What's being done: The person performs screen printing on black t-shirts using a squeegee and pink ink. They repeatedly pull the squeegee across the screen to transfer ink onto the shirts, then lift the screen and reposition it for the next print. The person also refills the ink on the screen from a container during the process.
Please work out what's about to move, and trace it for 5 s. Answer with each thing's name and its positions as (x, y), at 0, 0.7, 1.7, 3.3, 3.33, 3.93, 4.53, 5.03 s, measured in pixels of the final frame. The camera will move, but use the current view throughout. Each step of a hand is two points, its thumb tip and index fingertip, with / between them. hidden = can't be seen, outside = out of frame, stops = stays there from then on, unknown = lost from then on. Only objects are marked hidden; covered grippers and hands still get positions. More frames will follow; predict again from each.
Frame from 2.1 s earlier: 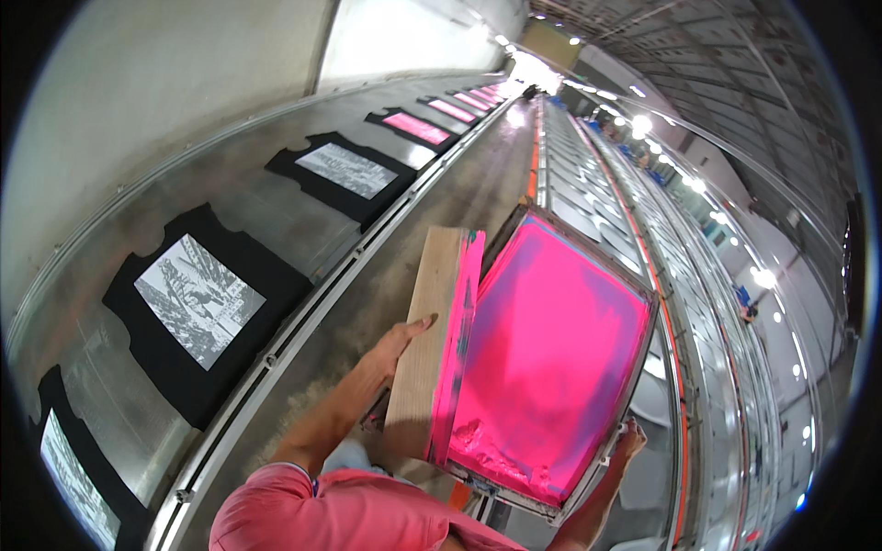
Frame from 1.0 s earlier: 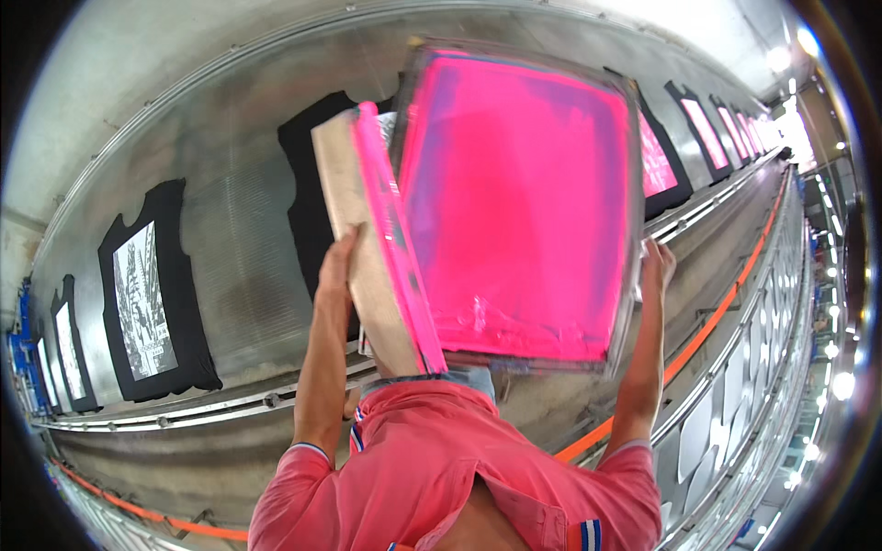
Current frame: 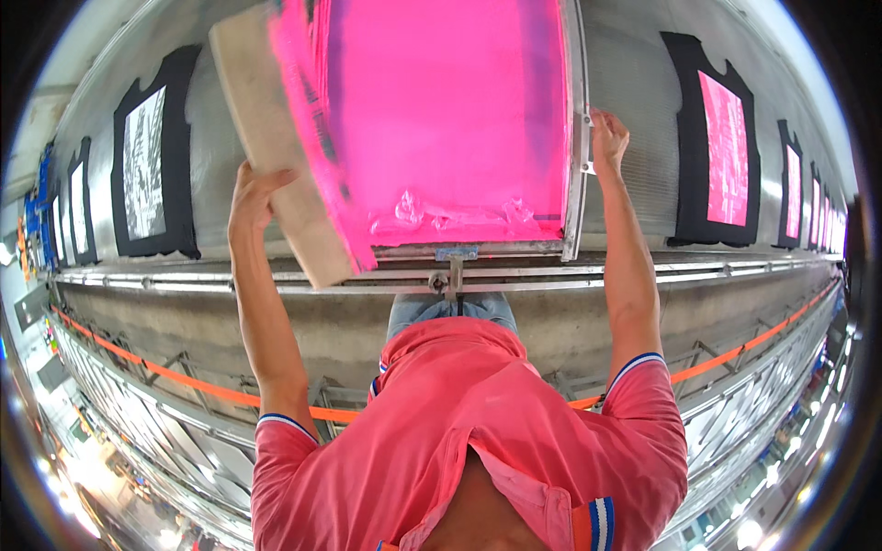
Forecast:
wooden squeegee: (292, 149) (442, 208) outside (445, 147) (444, 131) outside (442, 105) (449, 241)
left hand: (294, 172)/(287, 150) (436, 200)/(439, 199) (367, 4)/outside (356, 155)/(363, 146) (356, 142)/(364, 131) outside (347, 120)/(358, 98) (357, 259)/(365, 234)
right hand: (593, 111)/(592, 114) (576, 109)/(575, 106) outside (535, 154)/(529, 148) (535, 135)/(528, 131) outside (532, 111)/(522, 99) (529, 248)/(524, 238)

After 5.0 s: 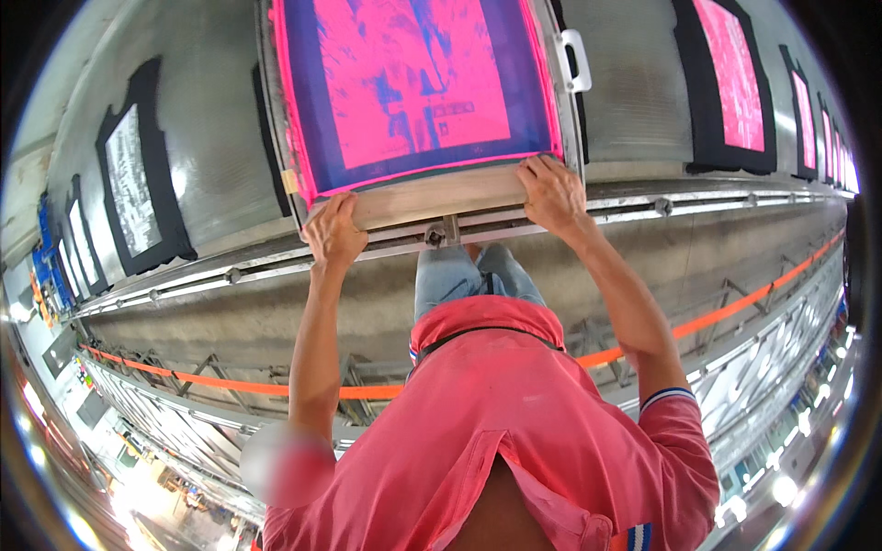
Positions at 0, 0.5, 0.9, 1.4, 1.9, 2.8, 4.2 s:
screen printing frame with pink ink: (413, 76) (411, 53) (416, 71) (413, 66) (414, 61) (430, 69) (350, 45)
wooden squeegee: (441, 194) (433, 188) (435, 200) (435, 196) (436, 195) outside (363, 211)
left hand: (347, 229)/(352, 201) (413, 201)/(401, 185) (419, 209)/(420, 191) (415, 206)/(416, 187) (410, 204)/(414, 190) outside (359, 227)/(360, 201)
right hand: (532, 191)/(525, 181) (549, 60)/(568, 43) (567, 49)/(563, 45) (568, 42)/(564, 42) (570, 38)/(566, 38) (584, 63)/(582, 59) (529, 11)/(539, 12)

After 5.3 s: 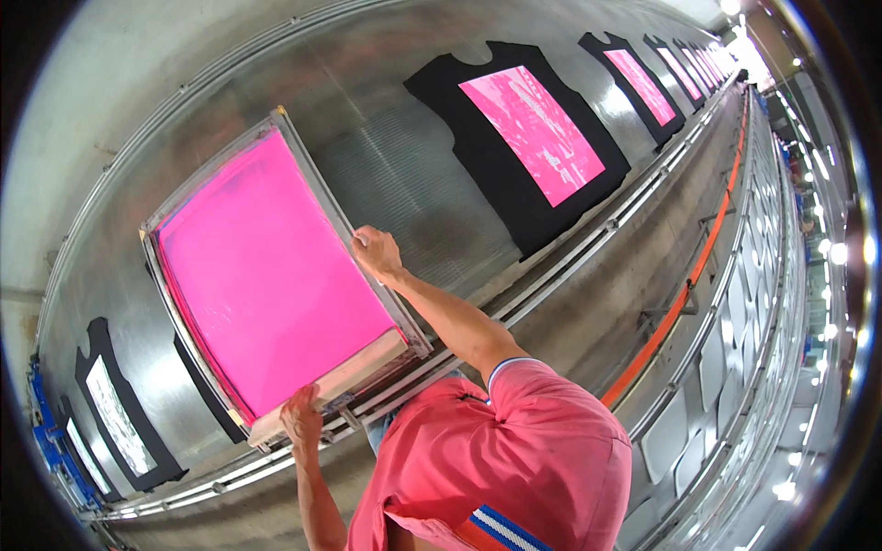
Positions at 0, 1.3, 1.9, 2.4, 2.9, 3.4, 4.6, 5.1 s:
screen printing frame with pink ink: (273, 275) (254, 287) (249, 294) (263, 285) (270, 295) stops
wooden squeegee: (333, 387) (294, 396) (285, 397) (312, 395) (255, 300) (219, 209) (318, 393) (233, 245)
left hand: (308, 405)/(312, 390) (276, 415)/(269, 404) (268, 420)/(261, 408) (290, 413)/(290, 397) (247, 311)/(252, 302) (177, 248)/(182, 242) (269, 419)/(270, 406) (191, 279)/(195, 275)
right hand: (355, 240)/(360, 235) (324, 264)/(322, 260) (321, 266)/(319, 261) (334, 255)/(334, 256) (297, 271)/(302, 254) (268, 171)/(266, 169) (377, 358)/(368, 354) (284, 204)/(281, 203)

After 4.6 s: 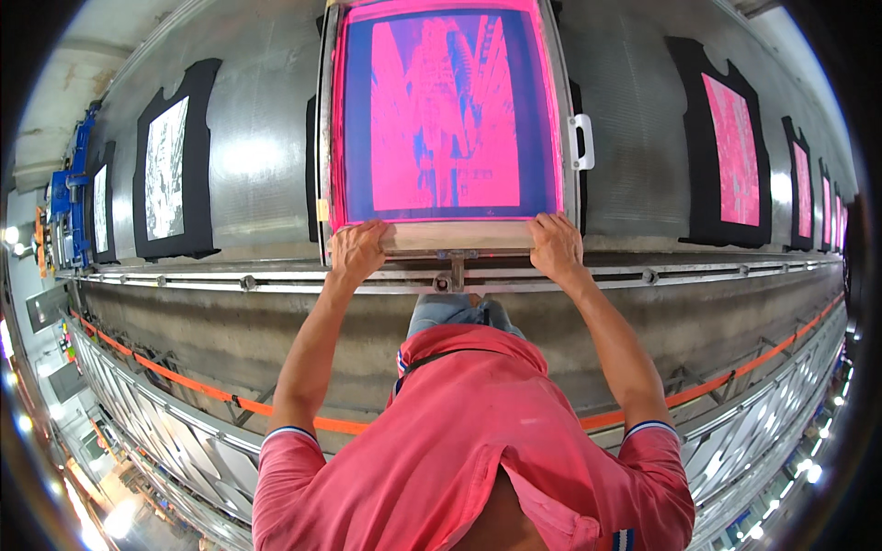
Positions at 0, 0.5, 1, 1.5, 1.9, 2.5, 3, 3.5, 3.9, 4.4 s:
screen printing frame with pink ink: (444, 117) (444, 117) (444, 117) (444, 117) (444, 117) (448, 116) (450, 125) (460, 137) (461, 130) (452, 118)
wooden squeegee: (456, 237) (447, 48) (442, 18) (451, 144) (455, 238) (445, 222) (444, 181) (435, 7) (439, 31) (443, 236)
left hand: (375, 237)/(385, 224) (371, 54)/(376, 54) (367, 26)/(374, 24) (362, 156)/(375, 138) (372, 246)/(381, 229) (421, 218)/(422, 216) (409, 178)/(414, 170) (409, 7)/(410, 7) (417, 31)/(425, 31) (424, 242)/(428, 221)
right hand: (541, 238)/(536, 228) (529, 46)/(523, 44) (524, 17)/(514, 11) (541, 147)/(531, 136) (534, 248)/(530, 233) (567, 161)/(578, 148) (579, 124)/(582, 122) (596, 129)/(590, 131) (594, 125)/(590, 129) (585, 106)/(585, 117)

